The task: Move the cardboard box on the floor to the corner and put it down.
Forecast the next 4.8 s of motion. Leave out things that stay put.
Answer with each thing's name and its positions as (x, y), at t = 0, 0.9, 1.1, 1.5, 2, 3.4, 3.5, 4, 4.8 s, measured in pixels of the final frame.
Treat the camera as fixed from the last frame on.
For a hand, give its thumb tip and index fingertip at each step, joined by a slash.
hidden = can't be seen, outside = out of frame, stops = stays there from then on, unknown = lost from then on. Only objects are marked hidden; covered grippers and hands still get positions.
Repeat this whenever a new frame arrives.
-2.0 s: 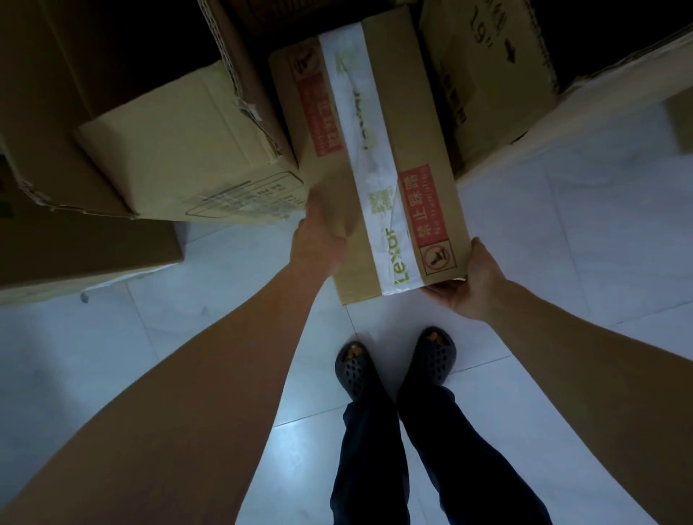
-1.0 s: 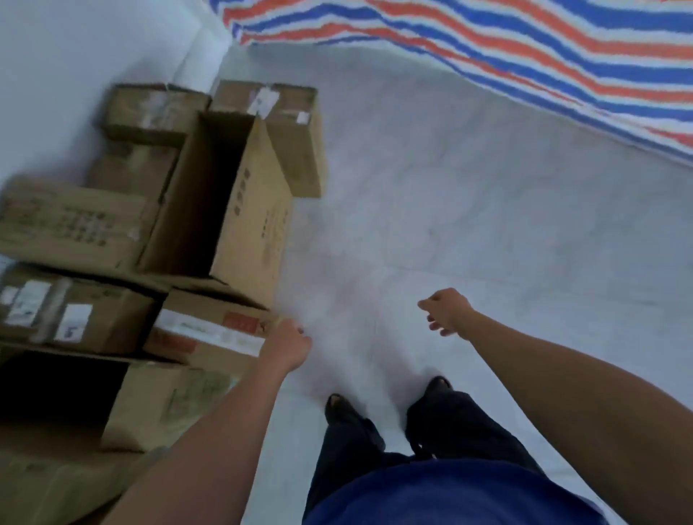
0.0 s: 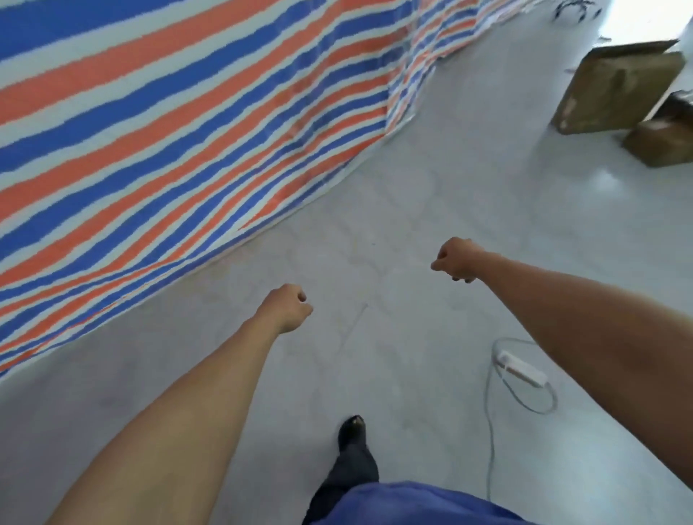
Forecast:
tall narrow open cardboard box: (617, 89) (617, 89) (617, 89) (617, 89) (617, 89) (617, 89) (617, 89) (627, 89) (618, 48)
left hand: (311, 306)/(304, 302) (536, 122)/(529, 125) (547, 102)/(540, 106) (571, 52)/(566, 57) (619, 30)/(611, 35) (642, 9)/(640, 13) (640, 15)/(640, 15) (623, 49)/(617, 49) (630, 1)/(626, 5)
right hand: (431, 267)/(441, 270) (625, 148)/(630, 157) (633, 122)/(637, 129) (650, 70)/(651, 78) (686, 51)/(688, 58) (674, 23)/(676, 27) (672, 24)/(674, 29) (645, 53)/(652, 68) (656, 9)/(660, 15)

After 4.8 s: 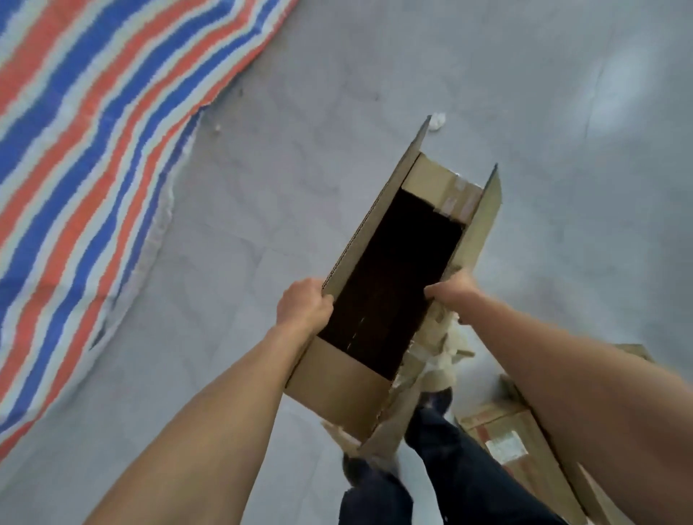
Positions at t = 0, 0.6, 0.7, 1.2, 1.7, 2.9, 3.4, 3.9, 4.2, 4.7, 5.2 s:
tall narrow open cardboard box: (390, 292) (39, 486) outside hidden hidden hidden hidden hidden hidden hidden hidden
left hand: (324, 295)/(320, 298) outside outside unknown
right hand: (425, 291)/(454, 283) outside/(3, 476) outside unknown

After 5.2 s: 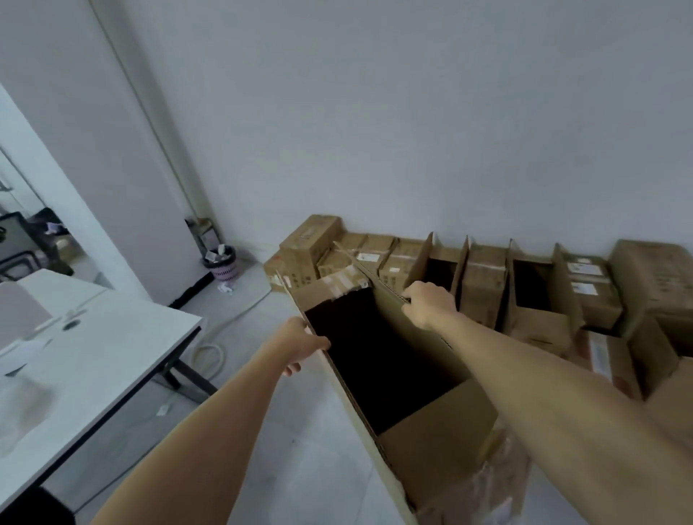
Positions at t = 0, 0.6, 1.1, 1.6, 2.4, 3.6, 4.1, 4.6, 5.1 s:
tall narrow open cardboard box: (401, 390) (286, 274) (291, 242) (324, 244) (337, 256) (314, 241) hidden hidden hidden
left hand: (328, 341)/(307, 333) (241, 275)/(248, 265) (264, 250)/(263, 250) (306, 266)/(305, 270) (315, 277)/(316, 280) (364, 268)/(368, 271) (498, 449)/(497, 449) outside unknown
right hand: (410, 306)/(407, 314) (307, 249)/(303, 247) (316, 238)/(314, 238) (347, 255)/(347, 256) (360, 271)/(360, 271) (404, 300)/(415, 309) outside unknown

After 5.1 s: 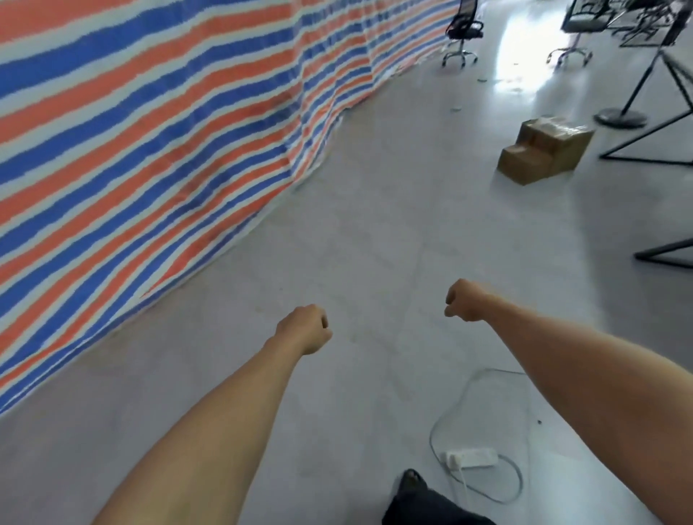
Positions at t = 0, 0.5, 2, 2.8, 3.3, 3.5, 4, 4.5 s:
small cardboard box with red stripe: (524, 163) (524, 163) (524, 163) (524, 163) (524, 163) (524, 163) (524, 164) (526, 145)
left hand: (324, 332)/(324, 334) (362, 210)/(361, 210) (481, 84)/(477, 88) (536, 73)/(532, 79) (530, 99)/(531, 99) (526, 117)/(527, 115) (515, 153)/(514, 161) (523, 134)/(518, 144)
right hand: (449, 315)/(452, 309) (451, 209)/(455, 209) (536, 90)/(539, 94) (575, 80)/(576, 84) (562, 99)/(565, 104) (553, 116)/(555, 120) (533, 150)/(541, 152) (530, 125)/(536, 130)

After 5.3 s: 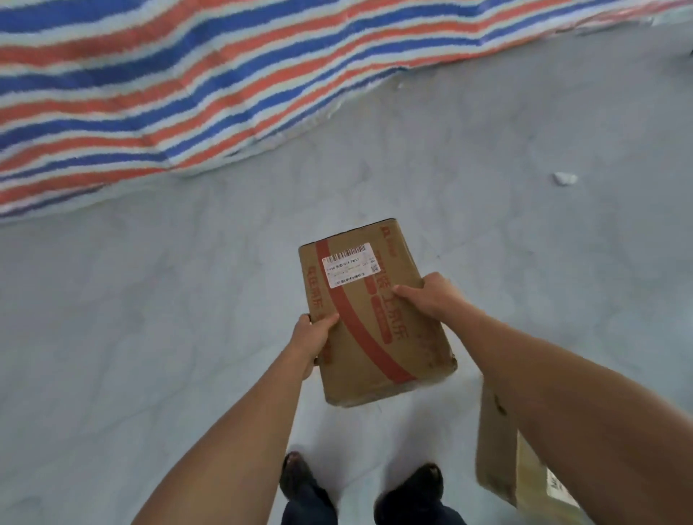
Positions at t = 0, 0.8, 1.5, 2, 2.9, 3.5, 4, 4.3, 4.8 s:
small cardboard box with red stripe: (376, 312) outside outside outside outside hidden hidden hidden hidden
left hand: (338, 312)/(327, 317) outside outside outside unknown
right hand: (390, 286)/(408, 297) outside outside outside outside unknown

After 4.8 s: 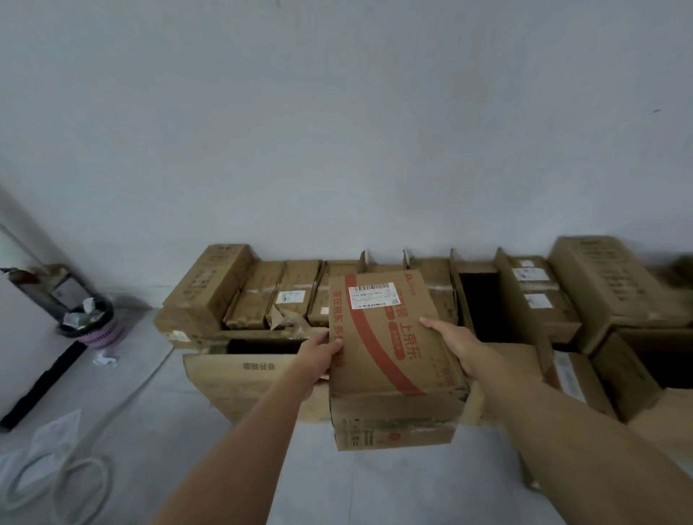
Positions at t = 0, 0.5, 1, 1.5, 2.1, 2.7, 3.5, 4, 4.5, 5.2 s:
small cardboard box with red stripe: (395, 352) (409, 263) (435, 236) (433, 252) (429, 251) (429, 251) hidden hidden hidden hidden
left hand: (340, 340)/(342, 334) (370, 252)/(373, 250) (404, 232)/(404, 228) (417, 251)/(413, 251) (414, 244)/(415, 246) (502, 309)/(503, 316) outside unknown
right hand: (419, 320)/(420, 333) (427, 241)/(428, 255) (446, 219)/(448, 228) (442, 245)/(452, 248) (459, 250)/(467, 257) (572, 374)/(583, 391) unknown

